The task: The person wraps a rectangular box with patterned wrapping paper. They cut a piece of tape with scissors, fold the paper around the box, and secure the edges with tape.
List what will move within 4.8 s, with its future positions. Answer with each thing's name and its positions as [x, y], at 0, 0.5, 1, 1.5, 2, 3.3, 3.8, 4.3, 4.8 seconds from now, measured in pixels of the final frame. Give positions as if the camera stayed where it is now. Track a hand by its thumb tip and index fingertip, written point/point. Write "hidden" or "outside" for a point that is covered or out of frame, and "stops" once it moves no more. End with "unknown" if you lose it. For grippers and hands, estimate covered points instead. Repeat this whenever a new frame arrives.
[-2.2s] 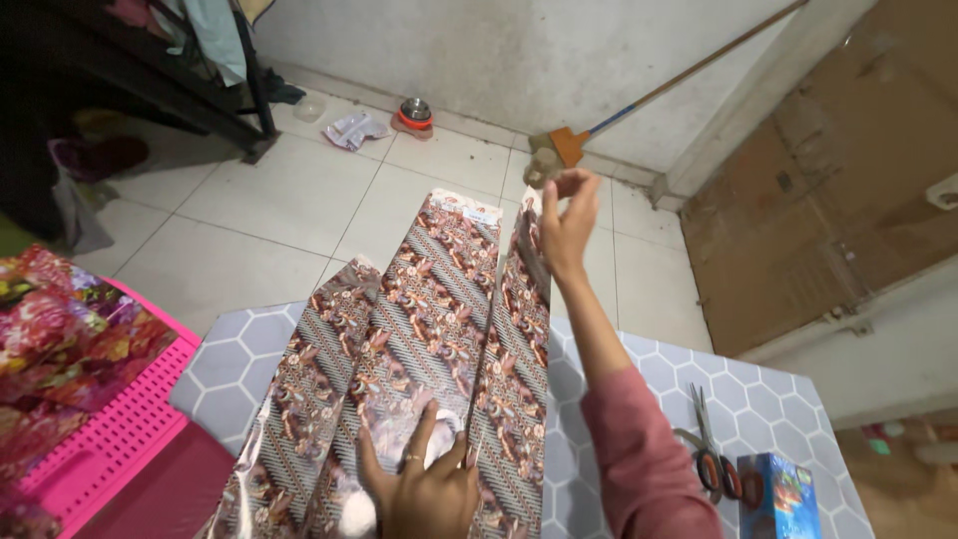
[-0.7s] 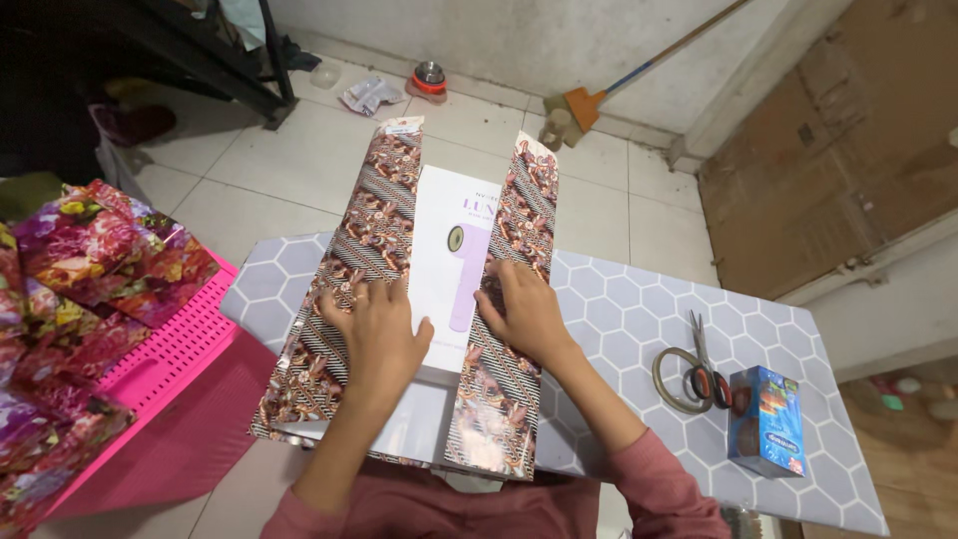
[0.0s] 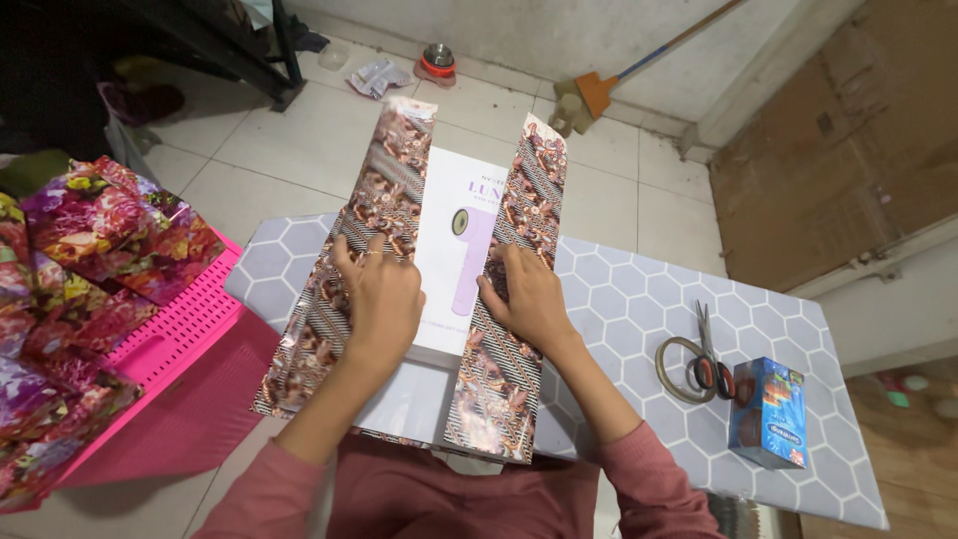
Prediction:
brown patterned wrapping paper: [486, 307] [480, 296] [457, 304] [479, 292] [466, 279] stops
white and purple rectangular box: [454, 252] [475, 236] [435, 251] [453, 266] hidden hidden hidden hidden hidden
left hand: [414, 288]/[407, 288] [464, 290]/[453, 292] [256, 223]/[273, 223] [403, 297]/[406, 286] [479, 338]/[472, 339] [507, 339]/[497, 338] stops
right hand: [480, 280]/[499, 257] [479, 279]/[501, 255] [479, 277]/[501, 254] [478, 281]/[497, 257] [491, 283]/[502, 257] [530, 178]/[526, 177] [528, 176]/[519, 181] [528, 179]/[531, 171] [518, 183]/[525, 188]

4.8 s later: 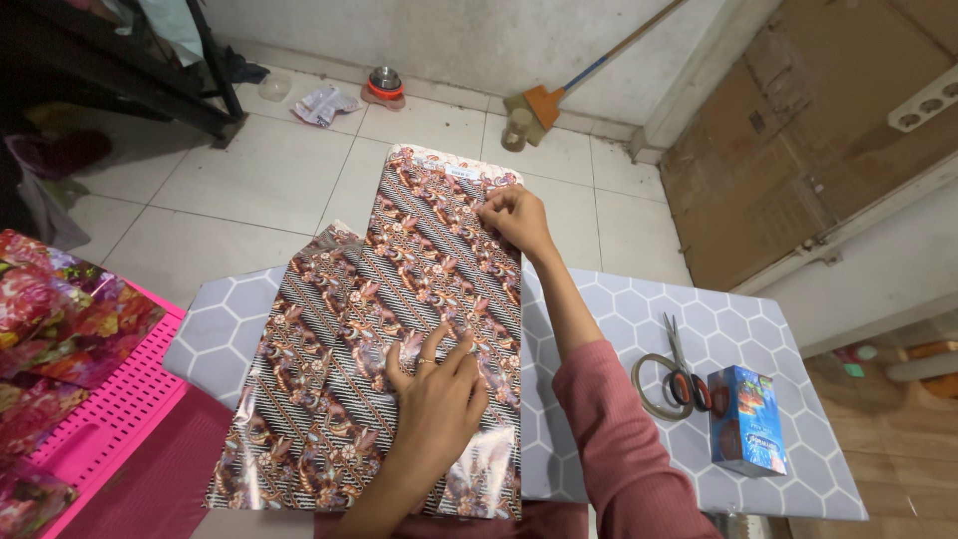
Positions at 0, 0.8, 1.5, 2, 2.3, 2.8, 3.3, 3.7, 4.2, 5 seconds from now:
right hand: [479, 210]/[487, 214] [492, 206]/[493, 207] [487, 209]/[487, 209] [479, 210]/[491, 218] [478, 208]/[487, 221] [479, 217]/[485, 204] [455, 320]/[446, 302] [446, 327]/[442, 314] [471, 328]/[474, 321] [483, 277]/[485, 276]

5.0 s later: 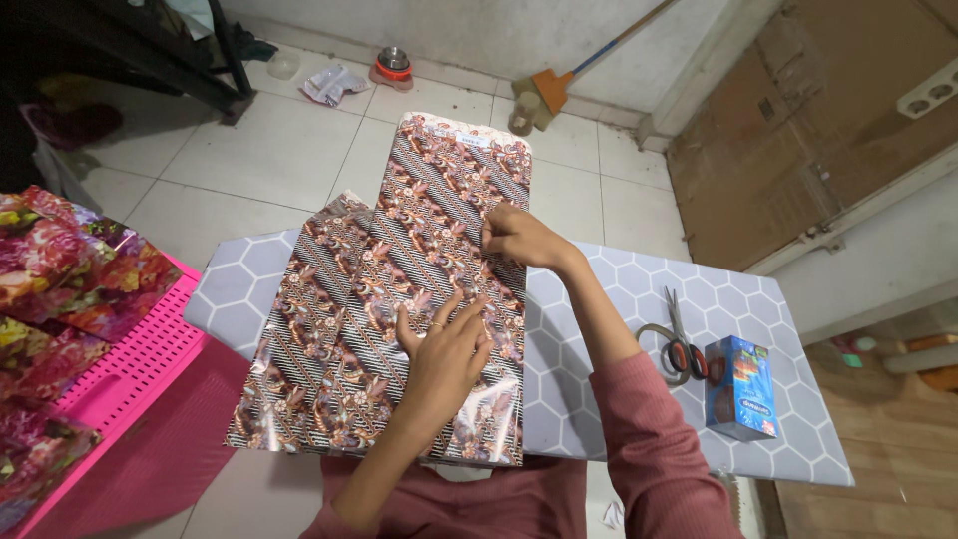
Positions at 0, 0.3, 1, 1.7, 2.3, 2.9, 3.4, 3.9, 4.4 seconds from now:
brown patterned wrapping paper: [440, 275] [439, 274] [440, 272] [452, 272] [473, 270] [457, 276] [447, 275] stops
left hand: [490, 342]/[478, 343] [489, 343]/[477, 344] [491, 372]/[480, 357] [528, 404]/[489, 358] [525, 398]/[482, 369] [529, 420]/[493, 373] [534, 425]/[496, 376] stops
right hand: [491, 245]/[494, 244] [487, 244]/[492, 240] [462, 271]/[496, 210] [651, 384]/[669, 381] [721, 491]/[704, 482] [738, 475]/[734, 478] [490, 307]/[494, 301] [480, 303]/[483, 301] [481, 302]/[484, 296]

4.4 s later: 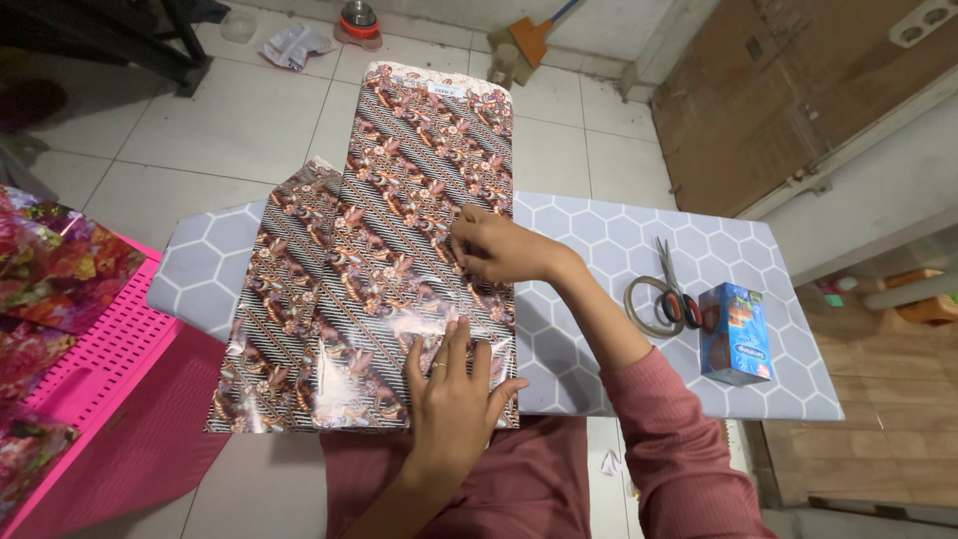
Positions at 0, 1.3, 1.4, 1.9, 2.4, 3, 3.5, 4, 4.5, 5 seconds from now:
brown patterned wrapping paper: [422, 240] [424, 253] [422, 250] [442, 251] [451, 244] [440, 240] [440, 237] [441, 232] [435, 228] [435, 224]
left hand: [523, 381]/[482, 346] [274, 301]/[286, 284] [265, 284]/[303, 260] [429, 356]/[411, 295] [479, 338]/[472, 266] [464, 348]/[471, 273] [459, 345]/[467, 274] [403, 347]/[435, 287] [452, 337]/[462, 285] [501, 334]/[487, 286]
right hand: [464, 265]/[466, 259] [543, 282]/[551, 265] [536, 294]/[536, 272] [548, 322]/[546, 271] [497, 347]/[479, 260] [492, 344]/[477, 261] [477, 346]/[476, 263] [490, 342]/[477, 263] [487, 340]/[474, 262] [518, 334]/[502, 261]

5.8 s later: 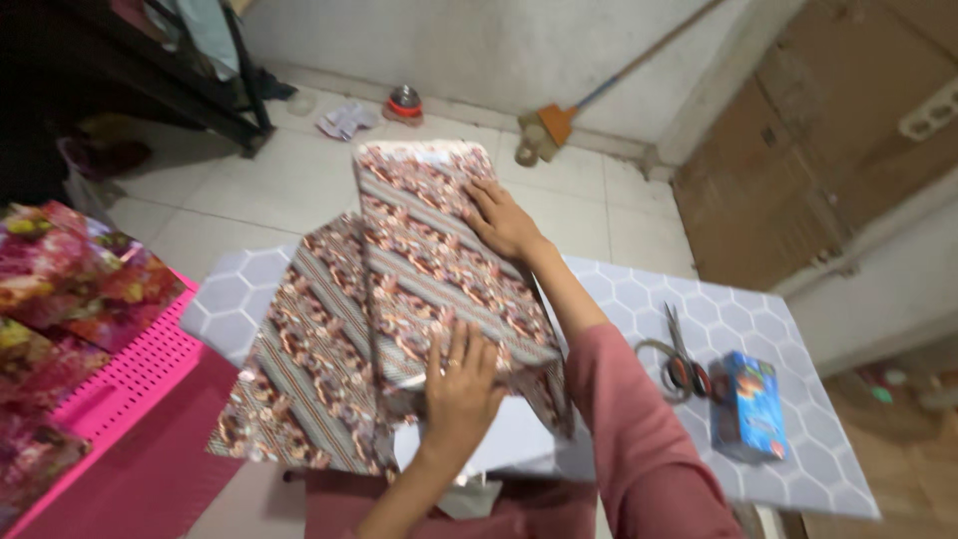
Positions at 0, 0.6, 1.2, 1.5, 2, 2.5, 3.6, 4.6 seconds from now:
left hand: [507, 393]/[490, 343] [507, 396]/[490, 359] [500, 389]/[477, 347] [502, 387]/[474, 346] [502, 389]/[475, 345] [496, 391]/[477, 344] [381, 443]/[344, 435] [480, 430]/[493, 386]
right hand: [466, 214]/[468, 186] [457, 194]/[469, 173] [511, 391]/[552, 314] [532, 387]/[543, 378] [536, 400]/[556, 391] [508, 437]/[507, 396] [477, 431]/[471, 401] [497, 442]/[497, 425]

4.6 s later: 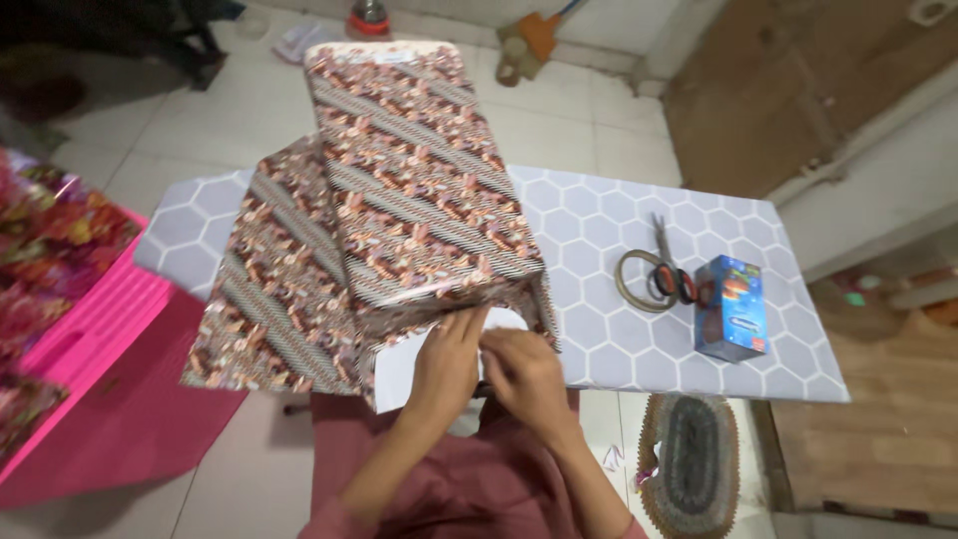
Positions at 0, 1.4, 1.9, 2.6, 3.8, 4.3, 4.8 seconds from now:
left hand: [472, 345]/[482, 302] [498, 354]/[497, 317] [491, 387]/[480, 317] [509, 371]/[482, 328] [474, 314]/[466, 322] [472, 316]/[460, 328] [467, 314]/[458, 324]
right hand: [488, 355]/[487, 338] [521, 340]/[528, 339] [491, 328]/[500, 328] [516, 318]/[505, 305] [499, 298]/[513, 283] [518, 288]/[523, 261] [520, 288]/[527, 264]

